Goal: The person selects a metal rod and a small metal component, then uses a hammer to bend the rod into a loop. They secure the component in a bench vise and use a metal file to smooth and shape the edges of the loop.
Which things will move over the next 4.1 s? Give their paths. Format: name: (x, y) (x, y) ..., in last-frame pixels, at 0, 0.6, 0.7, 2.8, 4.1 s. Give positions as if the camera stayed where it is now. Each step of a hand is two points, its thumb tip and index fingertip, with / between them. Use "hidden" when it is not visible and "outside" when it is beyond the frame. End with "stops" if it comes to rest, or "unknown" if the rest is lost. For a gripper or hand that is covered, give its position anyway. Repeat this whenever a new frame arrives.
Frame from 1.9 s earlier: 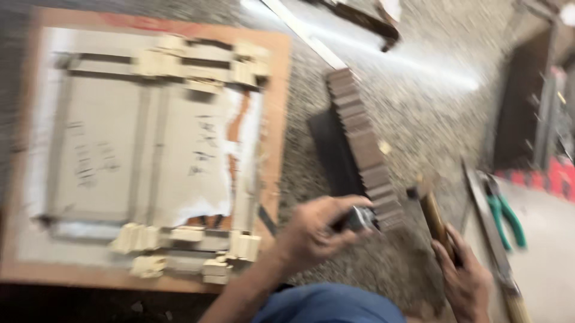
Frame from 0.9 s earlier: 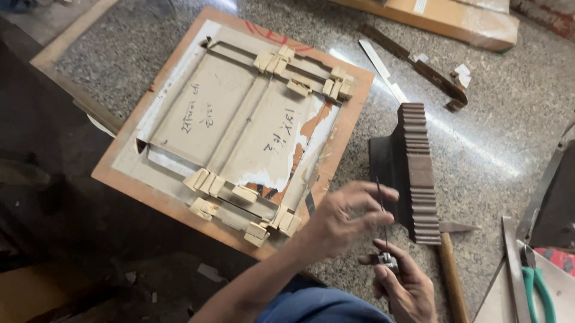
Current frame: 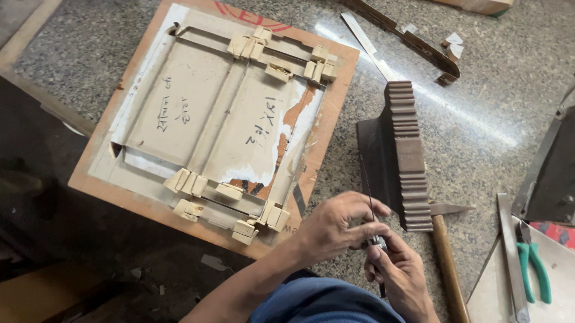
small metal hand vise with stem: (379, 247) (378, 244) (382, 249) outside outside
thin metal rod: (371, 205) (374, 214) (382, 208) outside outside
left hand: (381, 227)/(375, 228) (385, 222)/(377, 225) (393, 213)/(385, 219) outside outside
right hand: (372, 247)/(366, 228) (374, 242)/(363, 226) (381, 250)/(366, 231) outside outside

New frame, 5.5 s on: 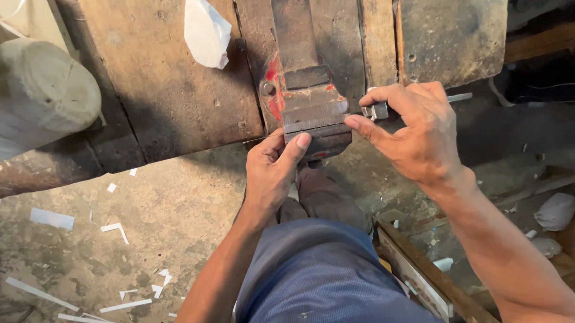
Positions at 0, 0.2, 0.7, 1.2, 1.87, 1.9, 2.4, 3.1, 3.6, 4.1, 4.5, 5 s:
bench vise handle bar: hidden hidden hidden hidden hidden hidden hidden hidden hidden hidden (293, 162) (279, 170)
left hand: (304, 135)/(312, 124) (303, 137)/(311, 124) (292, 132)/(307, 130) (294, 131)/(307, 133) (321, 168)/(317, 149) (327, 168)/(324, 149) (267, 158)/(263, 143) (287, 135)/(279, 137) (293, 163)/(291, 146) (289, 163)/(275, 180) (288, 170)/(264, 189) (229, 158)/(224, 150)
right hand: (349, 122)/(369, 102) (348, 124)/(368, 105) (346, 126)/(368, 106) (346, 126)/(368, 105) (346, 124)/(367, 104) (346, 125)/(367, 104) (345, 126)/(366, 104) (345, 129)/(366, 106) (345, 125)/(367, 104) (345, 121)/(369, 97) (382, 84)/(381, 40) outside

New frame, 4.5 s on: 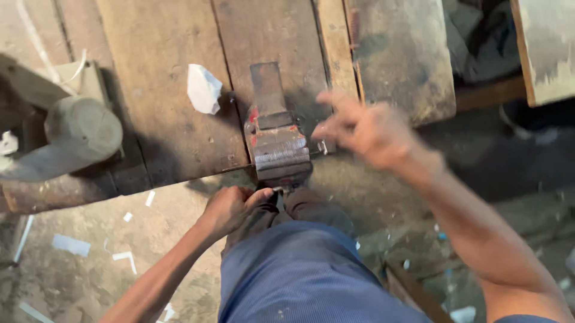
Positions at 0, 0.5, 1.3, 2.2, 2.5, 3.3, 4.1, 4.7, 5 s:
flat metal file: hidden hidden (269, 178) (259, 184) (252, 156) (257, 151) (259, 151) (253, 147) (266, 185)
bench vise handle bar: (275, 189) (258, 194) hidden hidden hidden hidden hidden hidden hidden
left hand: (270, 196)/(251, 214) (215, 183)/(213, 177) (249, 168)/(248, 156) stops
right hand: (327, 125)/(328, 93) (364, 22)/(382, 5) (271, 225)/(278, 199) (257, 216)/(263, 193) (255, 195)/(262, 174) (262, 198)/(267, 175) (266, 195)/(270, 176) (259, 185)/(263, 165) (268, 219)/(274, 198)

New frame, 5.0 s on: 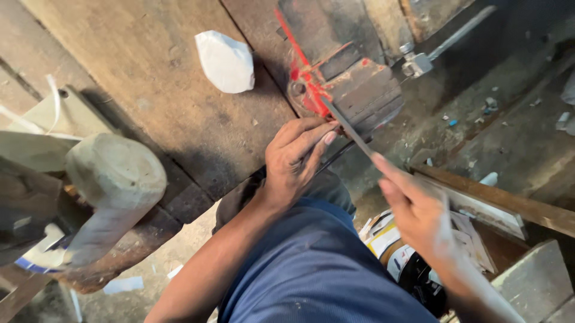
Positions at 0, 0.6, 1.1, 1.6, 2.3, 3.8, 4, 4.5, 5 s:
flat metal file: (361, 144) (382, 139) (354, 124) (350, 122) (365, 140) (342, 112) (364, 115) (368, 130) (360, 124)
right hand: (383, 178)/(380, 153) (402, 183)/(402, 160) (372, 157)/(368, 131) (383, 167)/(381, 144) (387, 177)/(385, 153) (372, 147)/(368, 124) (388, 160)/(387, 135) (379, 153)/(375, 129) (391, 171)/(389, 149)

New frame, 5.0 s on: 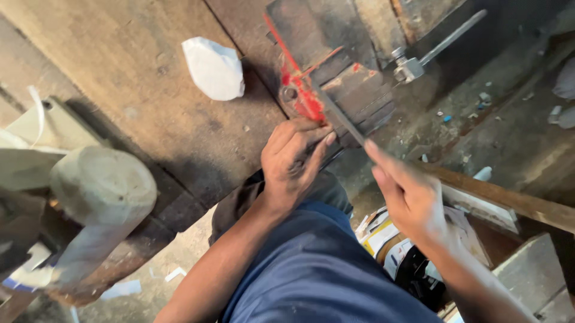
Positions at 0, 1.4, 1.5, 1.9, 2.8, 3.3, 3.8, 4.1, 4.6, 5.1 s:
flat metal file: (354, 132) (372, 148) (347, 114) (334, 109) (365, 128) (367, 115) (373, 141) (348, 109) (368, 109) (347, 109)
left hand: (334, 141)/(328, 133) (335, 137)/(328, 131) (334, 140)/(329, 134) (335, 137)/(329, 130) (334, 139)/(327, 132) (333, 139)/(323, 135) (340, 134)/(329, 152) (339, 133)/(326, 151) (338, 127)/(325, 147) (339, 127)/(325, 146)
right hand: (384, 179)/(382, 158) (378, 167)/(375, 138) (373, 163)/(371, 136) (367, 146)/(363, 123) (387, 169)/(386, 144) (388, 159)/(387, 136) (396, 182)/(394, 158) (380, 162)/(375, 137) (388, 150)/(388, 125) (371, 147)/(367, 122)

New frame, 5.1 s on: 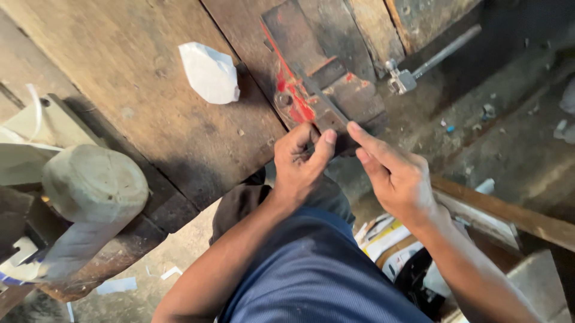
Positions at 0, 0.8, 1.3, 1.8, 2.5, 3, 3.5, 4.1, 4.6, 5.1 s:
flat metal file: (338, 114) (371, 109) (354, 129) (352, 117) (368, 136) (360, 114) (366, 128) (376, 136) (376, 137) (383, 108)
left hand: (329, 131)/(316, 150) (333, 135)/(316, 153) (334, 134)/(317, 154) (334, 133)/(315, 153) (335, 133)/(316, 153) (336, 135)/(317, 154) (335, 135)/(317, 154) (338, 134)/(319, 153) (339, 136)/(318, 154) (343, 136)/(321, 152)
right hand: (361, 152)/(358, 126) (385, 161)/(384, 136) (373, 160)/(369, 134) (387, 166)/(386, 145) (389, 171)/(386, 146) (386, 162)/(386, 136) (380, 158)/(377, 134) (391, 170)/(389, 146) (395, 171)/(392, 145) (400, 160)/(400, 137)

